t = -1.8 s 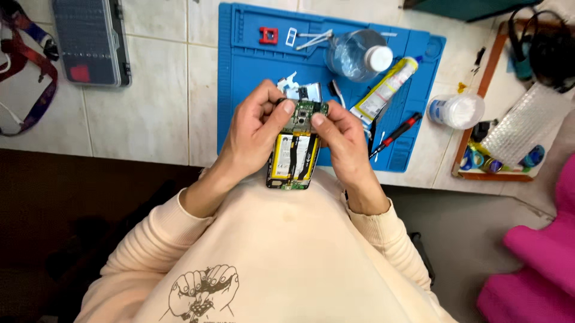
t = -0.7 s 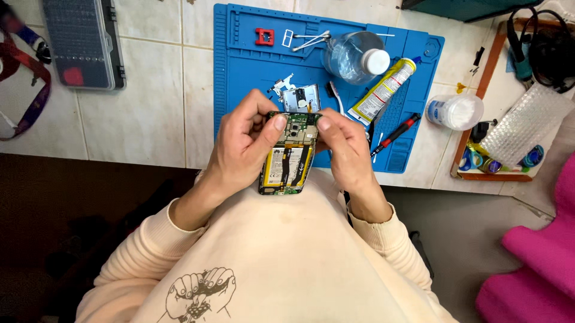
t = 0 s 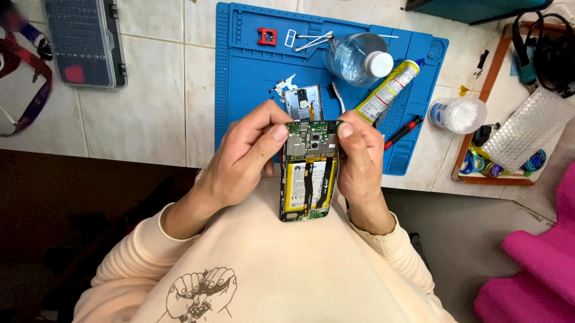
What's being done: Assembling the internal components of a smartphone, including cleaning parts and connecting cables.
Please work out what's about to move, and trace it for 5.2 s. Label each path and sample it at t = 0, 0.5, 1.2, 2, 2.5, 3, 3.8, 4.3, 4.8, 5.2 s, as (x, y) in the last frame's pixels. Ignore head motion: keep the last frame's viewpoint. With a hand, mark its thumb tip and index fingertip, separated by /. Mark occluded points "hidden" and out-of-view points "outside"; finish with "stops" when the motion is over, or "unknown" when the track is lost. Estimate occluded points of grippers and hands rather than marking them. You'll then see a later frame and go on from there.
opened smartphone with yellow-edged battery: (309, 171) (315, 178) (315, 182) (314, 181) (313, 177) (310, 172) (281, 126) (273, 112) (252, 108) (261, 117)
left hand: (285, 129)/(296, 137) (290, 140)/(292, 150) (294, 151)/(291, 159) (293, 161)/(296, 152) (293, 155)/(296, 146) (291, 149)/(295, 140) (252, 92)/(263, 82) (241, 80)/(298, 74) (216, 79)/(274, 68) (222, 85)/(288, 72)
right hand: (343, 126)/(334, 145) (351, 134)/(341, 152) (354, 145)/(338, 161) (349, 144)/(338, 160) (345, 150)/(337, 160) (348, 147)/(336, 153) (305, 146)/(299, 131) (357, 129)/(360, 143) (312, 129)/(322, 123) (315, 130)/(322, 130)

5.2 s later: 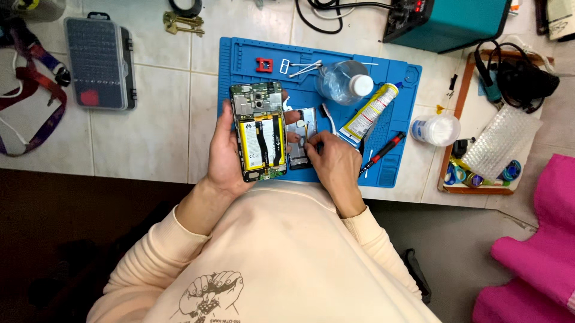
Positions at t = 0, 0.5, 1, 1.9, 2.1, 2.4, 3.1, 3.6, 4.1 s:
opened smartphone with yellow-edged battery: (260, 131) (253, 129) (260, 129) (268, 134) (268, 133) (268, 133) (273, 131) stops
small black and silver cover bracket: hidden hidden hidden (329, 169) (330, 178) (325, 178) (325, 180) (311, 190) (299, 190)
left hand: (226, 103)/(283, 92) (221, 102)/(273, 91) (230, 102)/(281, 94) (231, 102)/(291, 96) (228, 100)/(291, 94) (226, 97)/(289, 92) (231, 95)/(297, 86) (234, 94)/(302, 88) (234, 95)/(303, 87)
right hand: (308, 145)/(314, 146) (317, 143)/(315, 140) (318, 163)/(325, 163) (329, 169)/(335, 168) (330, 182)/(335, 178) (321, 186)/(327, 177) (332, 178)/(335, 174) (317, 182)/(324, 191) (307, 184)/(309, 186)

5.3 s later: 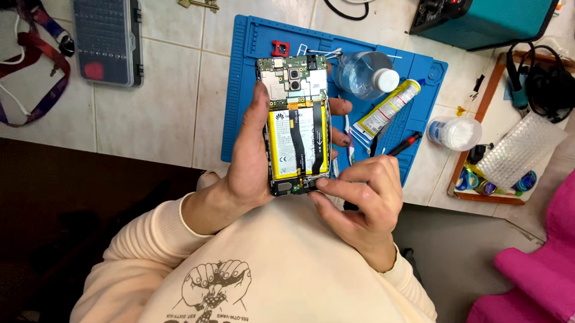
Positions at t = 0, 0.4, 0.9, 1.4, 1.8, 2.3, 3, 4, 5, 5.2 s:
left hand: (258, 85)/(329, 84) (260, 87)/(328, 82) (261, 88)/(326, 81) (276, 93)/(336, 99) (274, 94)/(329, 89) (272, 97)/(328, 87) (274, 109)/(330, 108) (259, 100)/(322, 96) (257, 105)/(322, 84) (257, 104)/(325, 109)
right hand: (312, 188)/(324, 183) (309, 185)/(318, 181) (317, 182)/(323, 170) (307, 176)/(297, 161) (310, 175)/(295, 159) (306, 186)/(294, 168) (309, 191)/(297, 178) (307, 194)/(320, 178) (306, 192)/(324, 183) (305, 189)/(325, 182)

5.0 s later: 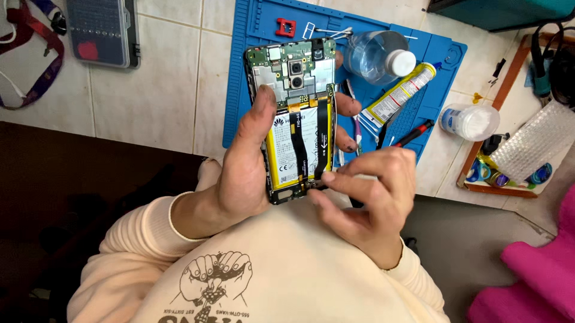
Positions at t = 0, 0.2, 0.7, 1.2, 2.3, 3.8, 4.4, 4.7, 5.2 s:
opened smartphone with yellow-edged battery: (295, 124) (294, 123) (288, 119) (279, 110) (270, 109) (308, 110) (317, 103) (294, 111) (290, 109)
small black and silver cover bracket: (313, 185) (313, 184) (310, 181) (314, 166) (318, 163) (320, 169) (322, 156) (303, 156) (298, 152)
left hand: (261, 95)/(333, 71) (261, 93)/(336, 100) (254, 92)/(326, 87) (246, 98)/(315, 74) (232, 107)/(308, 82) (282, 69)/(351, 84) (307, 167)/(312, 120) (289, 159)/(295, 131) (290, 158)/(289, 129)
right hand: (312, 188)/(331, 178) (311, 184)/(333, 177) (309, 191)/(330, 172) (310, 176)/(339, 161) (313, 169)/(341, 157) (325, 170)/(325, 169) (324, 158)/(328, 158) (308, 161)/(311, 162) (306, 154)/(306, 156)

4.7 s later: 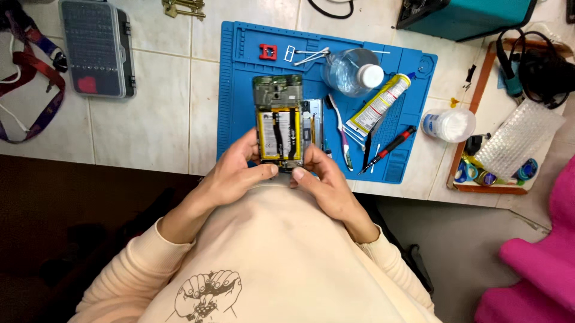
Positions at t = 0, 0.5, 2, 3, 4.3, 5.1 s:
opened smartphone with yellow-edged battery: (279, 124) (275, 122) (234, 117) (268, 139) (228, 130) (244, 146)
phone back cover with silver interior: (312, 127) (312, 127) (317, 118) (303, 96) stops
small black and silver cover bracket: (290, 165) (286, 162) (250, 148) (274, 186) (242, 173) (250, 195)
left hand: (276, 168)/(280, 142) (278, 168)/(276, 140) (241, 150)/(237, 139) (255, 180)/(265, 156) (222, 127)/(228, 111) (235, 144)/(248, 120)
right hand: (296, 170)/(299, 171) (294, 163)/(295, 166) (283, 141)/(291, 136) (292, 159)/(291, 153) (292, 138)/(297, 128) (293, 140)/(296, 137)

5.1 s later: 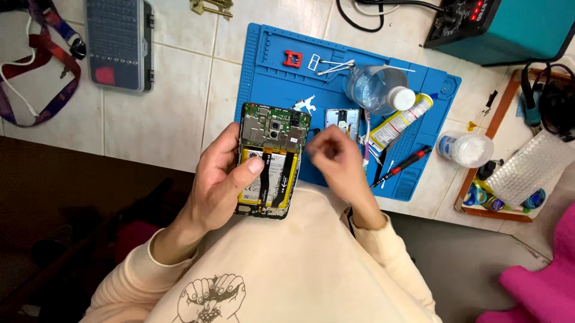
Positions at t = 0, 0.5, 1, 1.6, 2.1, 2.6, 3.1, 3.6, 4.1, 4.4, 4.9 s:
opened smartphone with yellow-edged battery: (270, 161) (242, 143) (266, 154) (273, 170) (280, 178) (304, 158) (309, 163) (314, 164) (320, 169) (328, 180) (333, 201)
small black and silver cover bracket: (272, 213) (255, 191) (272, 204) (272, 232) (274, 240) (308, 199) (303, 205) (311, 213) (312, 213) (314, 223) hidden
thin small metal strip: hidden (303, 140) hidden hidden (351, 169) (343, 152) (343, 152) (369, 155) (350, 180) (338, 195) hidden
left hand: (262, 160)/(274, 134) (230, 139)/(239, 111) (257, 154)/(265, 122) (262, 161)/(284, 128) (269, 170)/(293, 129) (305, 167)/(289, 150) (307, 176)/(291, 140) (303, 172)/(294, 143) (310, 176)/(297, 137) (317, 193)/(312, 136) (327, 199)/(325, 158)
right hand: (309, 151)/(313, 148) (329, 138)/(336, 133) (306, 148)/(311, 146) (335, 146)/(344, 145) (343, 178)/(359, 155) (338, 159)/(359, 145) (337, 162)/(358, 145) (369, 163)/(388, 154) (357, 192)/(366, 186) (348, 202)/(359, 200) (376, 165)/(378, 157)

